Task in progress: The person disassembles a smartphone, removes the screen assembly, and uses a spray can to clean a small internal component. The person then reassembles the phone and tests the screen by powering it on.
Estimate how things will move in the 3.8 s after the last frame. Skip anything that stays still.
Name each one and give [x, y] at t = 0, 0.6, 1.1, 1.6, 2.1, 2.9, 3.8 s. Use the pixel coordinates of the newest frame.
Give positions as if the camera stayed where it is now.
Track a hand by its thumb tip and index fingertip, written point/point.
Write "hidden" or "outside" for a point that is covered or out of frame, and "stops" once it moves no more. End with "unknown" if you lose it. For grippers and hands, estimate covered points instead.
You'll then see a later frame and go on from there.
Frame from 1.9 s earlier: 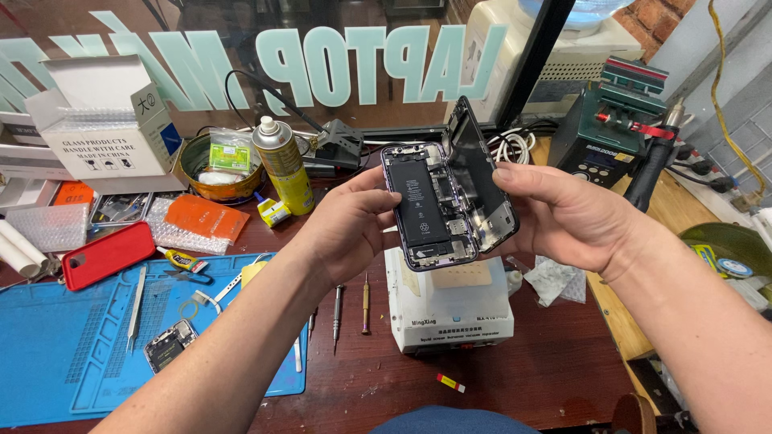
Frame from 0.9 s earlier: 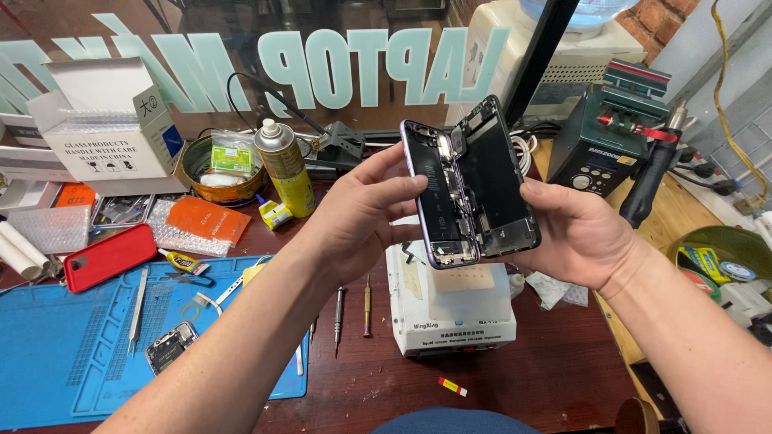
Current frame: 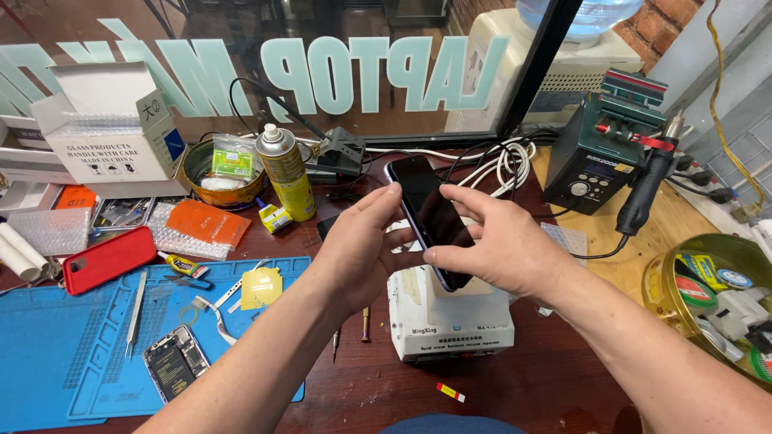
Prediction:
purple smartphone with hinged-open black screen: [431, 222] [447, 226] [449, 223] [425, 238] [439, 242] [447, 245] [454, 247]
left hand: [395, 186]/[421, 190] [403, 189]/[432, 192] [397, 188]/[427, 189] [403, 223]/[415, 218] [415, 248]/[413, 256] [418, 257]/[411, 260] [422, 260]/[416, 264]
right hand: [433, 259]/[442, 186] [479, 229]/[447, 198] [497, 217]/[457, 195] [440, 293]/[434, 214] [473, 273]/[436, 214] [469, 272]/[464, 209] [490, 280]/[467, 204]

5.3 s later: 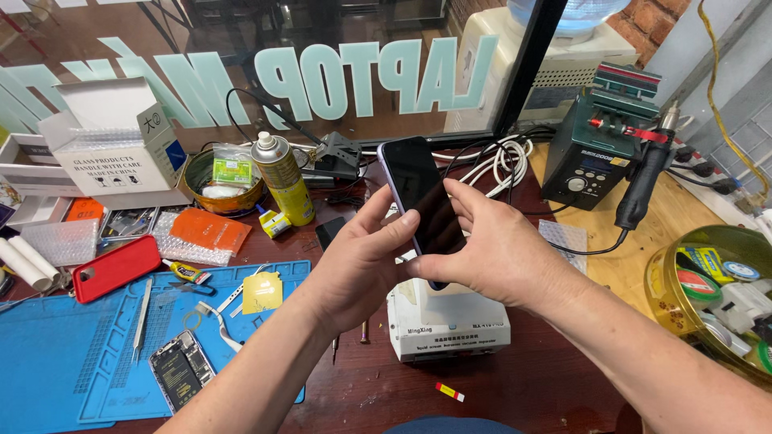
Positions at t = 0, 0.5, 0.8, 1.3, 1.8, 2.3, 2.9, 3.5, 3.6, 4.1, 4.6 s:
purple smartphone with hinged-open black screen: [423, 207] [409, 210] [401, 214] [398, 236] [390, 243] [391, 241] [384, 244] [393, 243] [394, 244] [396, 247] [388, 242]
left hand: [412, 215]/[423, 180] [393, 215]/[410, 186] [382, 208]/[405, 193] [394, 231]/[395, 208] [396, 224]/[390, 209] [388, 219]/[387, 203] [383, 216]/[378, 209] [387, 231]/[392, 210] [390, 236]/[395, 211] [401, 254]/[401, 226] [402, 246]/[396, 218]
right hand: [409, 272]/[425, 181] [398, 272]/[403, 199] [408, 259]/[406, 202] [429, 246]/[402, 209] [411, 265]/[394, 206] [423, 257]/[395, 227] [411, 263]/[385, 228] [424, 249]/[398, 227] [426, 248]/[399, 231] [426, 240]/[401, 237] [410, 257]/[390, 225]

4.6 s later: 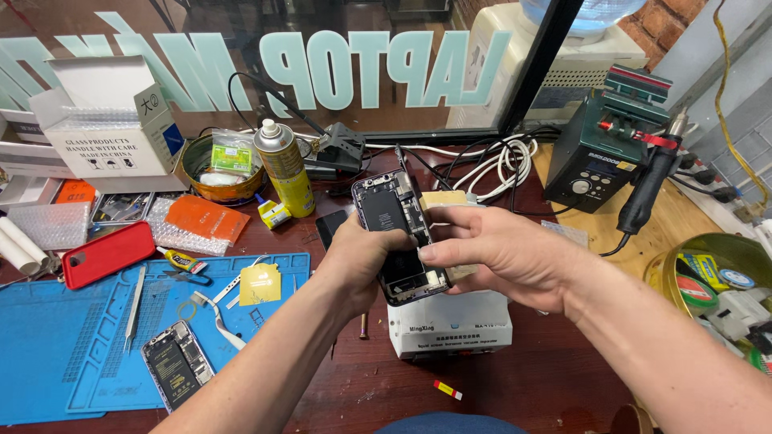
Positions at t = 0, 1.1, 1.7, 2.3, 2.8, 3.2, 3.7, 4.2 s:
purple smartphone with hinged-open black screen: [401, 236] [428, 215] [437, 204] [432, 204] [437, 208] stops
left hand: [414, 241]/[407, 213] [379, 169]/[444, 171] [391, 160]/[477, 178] [389, 161]/[476, 180] [392, 165]/[477, 183] stops
right hand: [427, 252]/[403, 220] [461, 209]/[453, 178] [474, 199]/[457, 172] [463, 192]/[444, 168] [473, 202]/[455, 180] stops

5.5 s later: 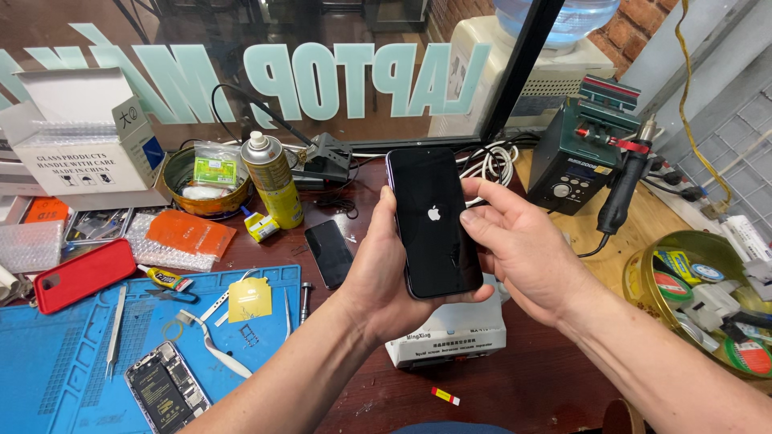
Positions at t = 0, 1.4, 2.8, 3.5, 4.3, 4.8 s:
purple smartphone with hinged-open black screen: [434, 222] [447, 212] [432, 242] [430, 239] [426, 246] [419, 247]
left hand: [392, 181]/[474, 200] [423, 178]/[470, 188] [421, 232]/[424, 210] [418, 226]/[419, 205] [422, 234]/[415, 211] [428, 238]/[414, 215]
right hand: [467, 215]/[448, 193] [433, 255]/[439, 200] [479, 249]/[443, 234] [469, 247]/[434, 223] [457, 235]/[431, 215] [442, 244]/[421, 210]

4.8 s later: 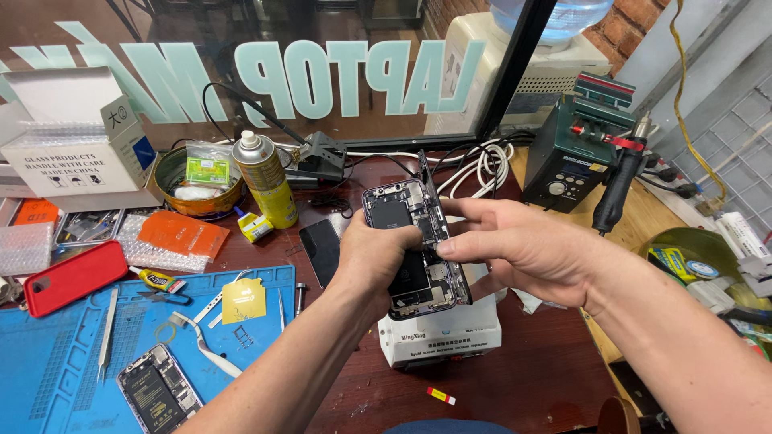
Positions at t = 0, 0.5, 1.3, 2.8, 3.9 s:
purple smartphone with hinged-open black screen: [414, 247] [427, 252] [416, 251] [429, 231] [430, 230]
left hand: [423, 238]/[409, 214] [420, 250]/[416, 224] [424, 250]/[413, 226] [379, 195]/[430, 206] [380, 188]/[429, 198]
right hand: [436, 244]/[415, 210] [464, 210]/[435, 231] [439, 224]/[416, 219] [431, 268]/[435, 197] [431, 268]/[435, 197]

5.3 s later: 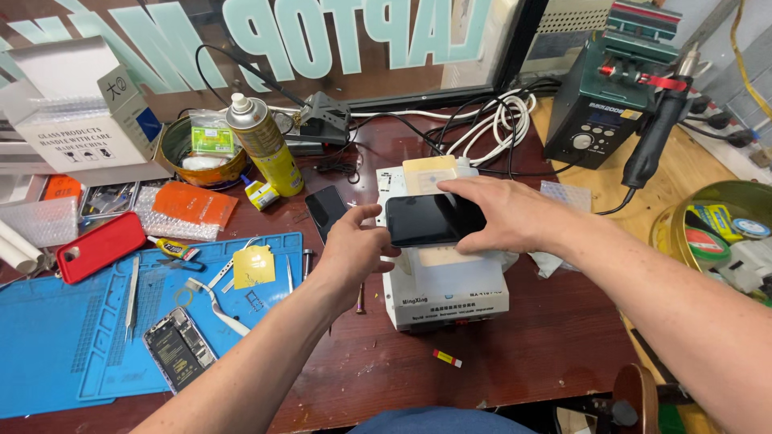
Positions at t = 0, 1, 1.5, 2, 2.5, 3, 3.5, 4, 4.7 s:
left hand: [387, 241]/[379, 210] [408, 172]/[419, 175] [393, 150]/[417, 173] [393, 146]/[416, 176] [393, 145]/[416, 174] [392, 145]/[415, 174] [392, 142]/[416, 170] [389, 138]/[416, 164] [387, 133]/[415, 163]
right hand: [464, 250]/[441, 180] [541, 156]/[542, 153] [441, 211]/[442, 189] [434, 208]/[429, 189] [439, 213]/[430, 191] [437, 207]/[429, 189] [439, 206]/[437, 185] [437, 215]/[440, 210] [427, 197]/[429, 191]

